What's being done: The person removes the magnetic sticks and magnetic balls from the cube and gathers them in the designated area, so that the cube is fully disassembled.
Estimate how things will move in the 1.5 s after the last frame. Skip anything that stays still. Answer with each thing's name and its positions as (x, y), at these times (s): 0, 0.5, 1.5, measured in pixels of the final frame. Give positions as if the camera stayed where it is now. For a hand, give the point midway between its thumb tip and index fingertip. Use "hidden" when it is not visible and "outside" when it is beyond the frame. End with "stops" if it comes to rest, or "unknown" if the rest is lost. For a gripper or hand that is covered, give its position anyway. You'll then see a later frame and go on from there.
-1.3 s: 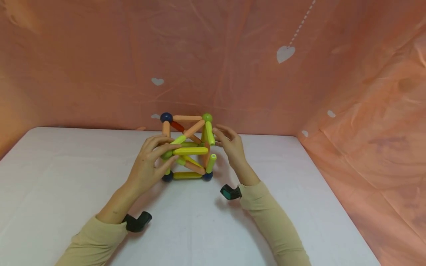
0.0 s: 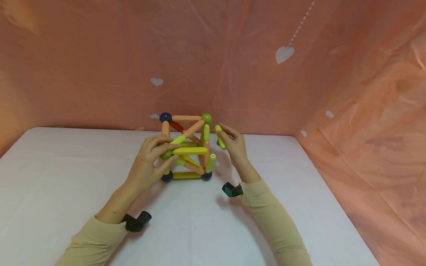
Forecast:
lime green magnetic stick: (220, 137) (233, 144) (241, 152)
right hand: (216, 128) (229, 136) (238, 145)

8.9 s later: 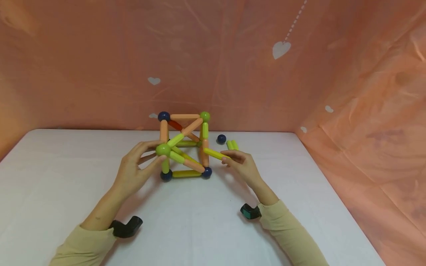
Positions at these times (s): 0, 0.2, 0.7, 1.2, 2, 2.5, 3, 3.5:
yellow magnetic stick: (216, 154) (224, 154) (232, 152) (241, 147) stops
right hand: (220, 156) (227, 156) (236, 155) (245, 151) (245, 150) (243, 150) (225, 137) (203, 144)

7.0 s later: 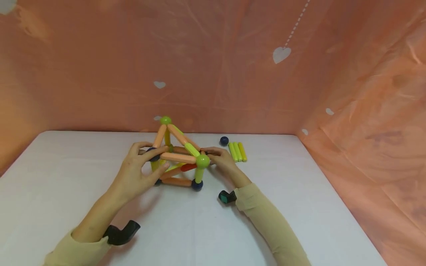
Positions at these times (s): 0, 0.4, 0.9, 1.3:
right hand: (201, 153) (197, 153) (205, 152) (200, 162)

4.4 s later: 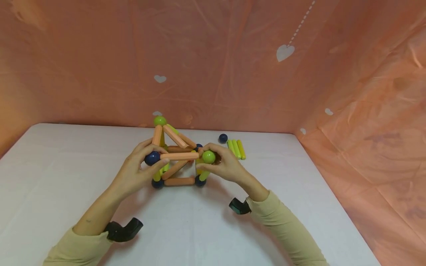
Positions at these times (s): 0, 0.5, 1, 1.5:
green magnetic ball: (208, 157) (215, 153) (215, 151) (218, 142)
right hand: (196, 161) (203, 156) (203, 153) (213, 141)

